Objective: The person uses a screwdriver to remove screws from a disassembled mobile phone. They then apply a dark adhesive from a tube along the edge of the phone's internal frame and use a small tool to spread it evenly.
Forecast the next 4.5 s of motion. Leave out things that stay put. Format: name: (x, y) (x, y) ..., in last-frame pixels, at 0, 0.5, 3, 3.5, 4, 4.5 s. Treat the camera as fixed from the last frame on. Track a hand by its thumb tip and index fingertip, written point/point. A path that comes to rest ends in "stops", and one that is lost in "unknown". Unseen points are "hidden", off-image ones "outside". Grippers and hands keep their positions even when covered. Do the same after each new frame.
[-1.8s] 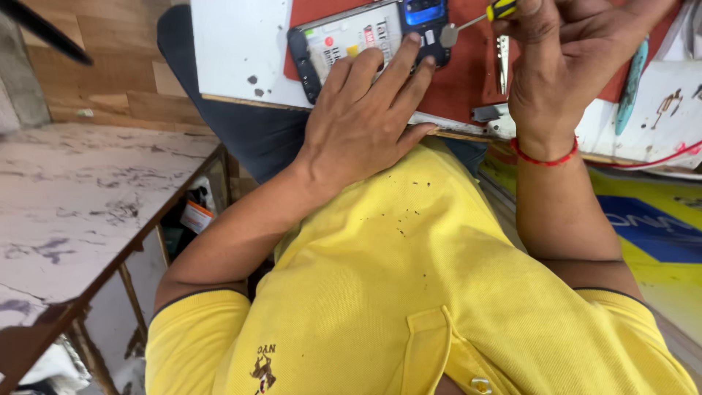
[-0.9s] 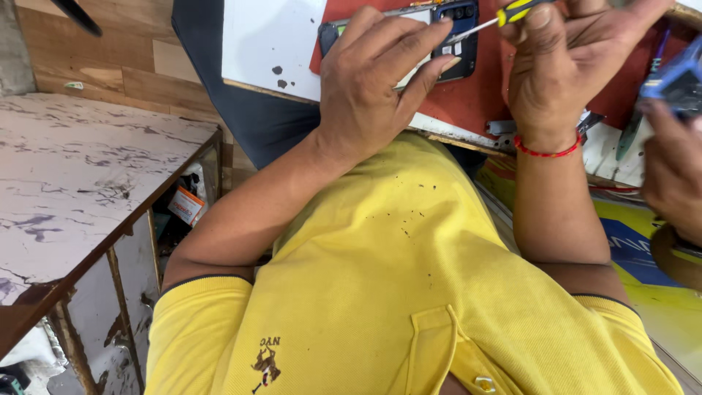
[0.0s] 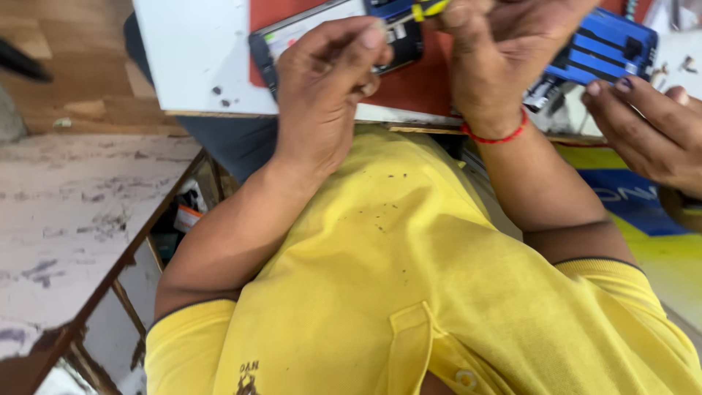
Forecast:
opened smartphone with exposed battery: (335, 46) (344, 55) (353, 46) (345, 57) (354, 52) (351, 35)
yellow and black screwdriver: (439, 5) outside hidden outside (567, 10) (474, 64)
left hand: (369, 41)/(375, 24) (409, 114)/(398, 71) (404, 114)/(399, 66) (368, 100)/(329, 13) (363, 90)/outside (356, 89)/(346, 44)
right hand: (461, 4)/outside outside outside outside/(597, 0) outside (468, 61)/(527, 51)

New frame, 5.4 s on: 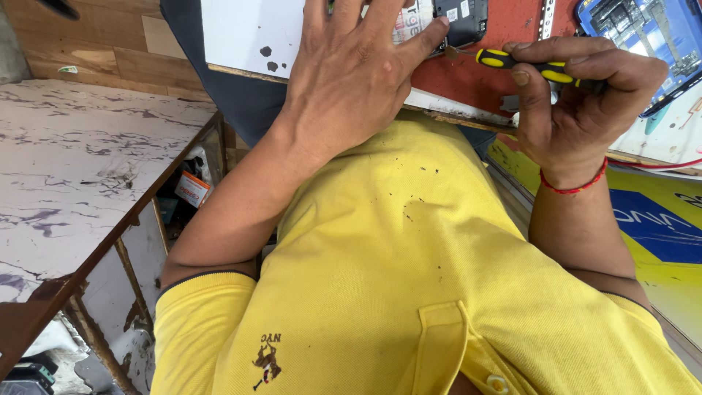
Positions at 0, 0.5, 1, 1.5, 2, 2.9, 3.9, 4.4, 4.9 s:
opened smartphone with exposed battery: (408, 22) (413, 21) (417, 22) (422, 18) (431, 32) (438, 59) (448, 78) (434, 45) (427, 19)
yellow and black screwdriver: (529, 66) (473, 54) (519, 41) (518, 37) (562, 17) (592, 54) (550, 41) outside (600, 13)
left hand: (396, 66)/(433, 27) (407, 70)/(440, 31) (420, 66)/(453, 18) (425, 62)/(453, 18) (417, 75)/(436, 2) (437, 100)/outside (439, 79)/(438, 40) (455, 9)/outside (450, 45)/outside
right hand: (521, 65)/(584, 63) (479, 57)/(520, 46) (511, 71)/(527, 70) (507, 61)/(524, 58) (662, 31)/(652, 23) (527, 64)/outside (470, 51)/outside outside (595, 17)/(635, 12)

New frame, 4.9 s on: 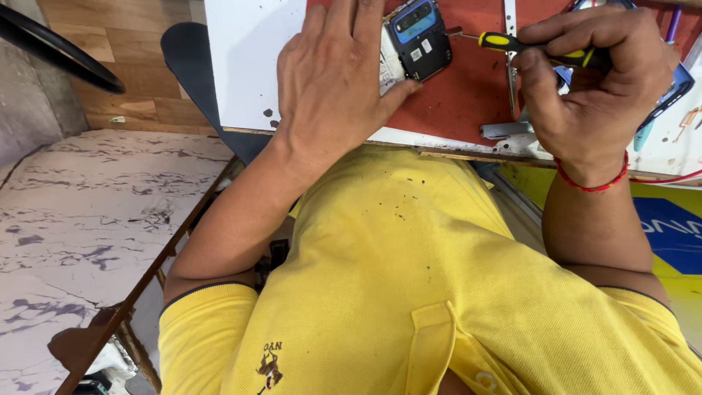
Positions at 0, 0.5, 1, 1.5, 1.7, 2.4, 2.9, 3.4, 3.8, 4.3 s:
opened smartphone with exposed battery: (384, 66) (388, 55) (386, 52) (390, 53) (386, 52) (389, 56) (388, 58) (390, 56) stops
yellow and black screwdriver: (537, 48) (518, 31) outside (502, 4) outside (520, 15) (512, 23) (484, 27) (491, 14) (462, 24)
left hand: (411, 84)/outside (411, 91)/outside (413, 88)/outside (415, 89)/outside (416, 87)/outside (420, 90)/outside (418, 91)/outside (417, 84)/outside (422, 83)/outside (423, 83)/(389, 4)
right hand: (535, 51)/(567, 45) (522, 43)/(537, 39) (493, 30)/(506, 26) (493, 27)/(503, 28) (494, 25)/(505, 14) (505, 27)/(512, 28) (503, 29)/(506, 34) (495, 31)/(493, 39) (476, 36)/(492, 28) (481, 28)/(493, 21)

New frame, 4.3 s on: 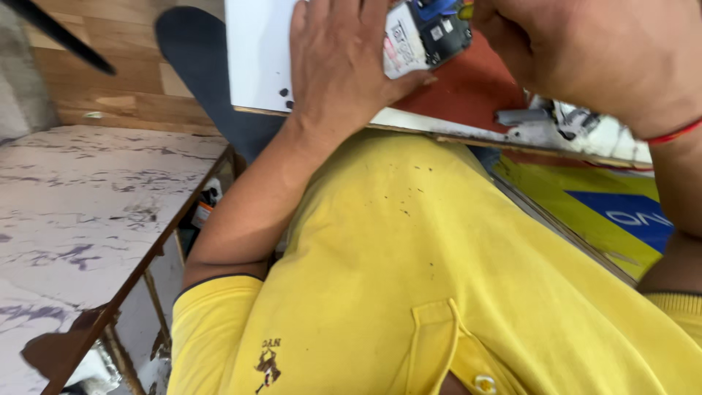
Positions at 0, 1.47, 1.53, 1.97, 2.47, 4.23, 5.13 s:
opened smartphone with exposed battery: (399, 48) (396, 46) (396, 45) (398, 50) (401, 53) (416, 32) (398, 29)
yellow and black screwdriver: (468, 12) hidden hidden (553, 72) (557, 65) hidden hidden

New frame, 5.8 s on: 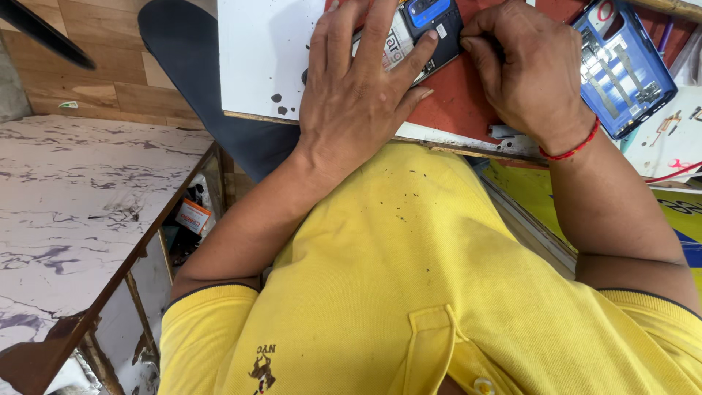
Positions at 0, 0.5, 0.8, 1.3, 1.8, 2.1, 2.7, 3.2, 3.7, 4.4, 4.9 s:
opened smartphone with exposed battery: (391, 46) (390, 47) (389, 46) (398, 46) (394, 46) (389, 49) (394, 56) (424, 42) (390, 52) (393, 50) (391, 65)
yellow and black screwdriver: hidden hidden (589, 49) (545, 43) (564, 32) (562, 38) (603, 43) (580, 37) (553, 38) (531, 28) hidden
left hand: (423, 91)/(427, 44) (422, 90)/(424, 45) (422, 91)/(424, 45) (423, 90)/(426, 44) (422, 92)/(425, 47) (447, 91)/(435, 44) (449, 66)/(434, 62) (422, 17)/(435, 1) (409, 82)/(400, 55) (401, 84)/(404, 58) (405, 91)/(410, 65)
right hand: (476, 41)/(478, 38) (486, 42)/(482, 42) (590, 21)/(612, 8) (529, 45)/(624, 40) (549, 33)/(665, 24) (546, 37)/(668, 27) (590, 30)/outside (553, 34)/(656, 40) (531, 32)/(616, 41) (509, 46)/(539, 29) unknown

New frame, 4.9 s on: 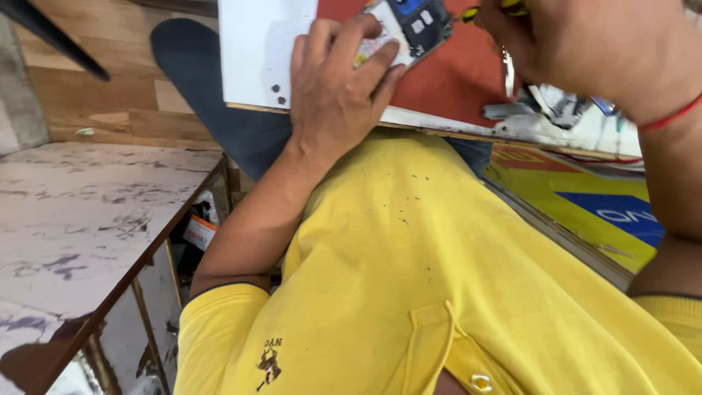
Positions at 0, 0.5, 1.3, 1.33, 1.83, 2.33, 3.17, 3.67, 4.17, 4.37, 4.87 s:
opened smartphone with exposed battery: (380, 46) (379, 51) (439, 69) (444, 67) (405, 55) (406, 45) (408, 76) (340, 2) (394, 35) (398, 20) (378, 23)
crumpled black and white adhesive tube: (557, 104) (557, 104) (557, 104) (557, 104) (557, 104) (557, 104) (557, 104) (557, 104) (557, 104) (577, 57) (577, 41)
left hand: (394, 71)/(397, 44) (394, 86)/(348, 12) (407, 118)/(414, 81) (411, 125)/(421, 83) (414, 125)/(398, 73) (368, 49)/(355, 13) (365, 84)/(358, 53) (304, 34)/(292, 5) (354, 40)/(343, 18) (354, 29)/(341, 5) (340, 38)/(325, 16)

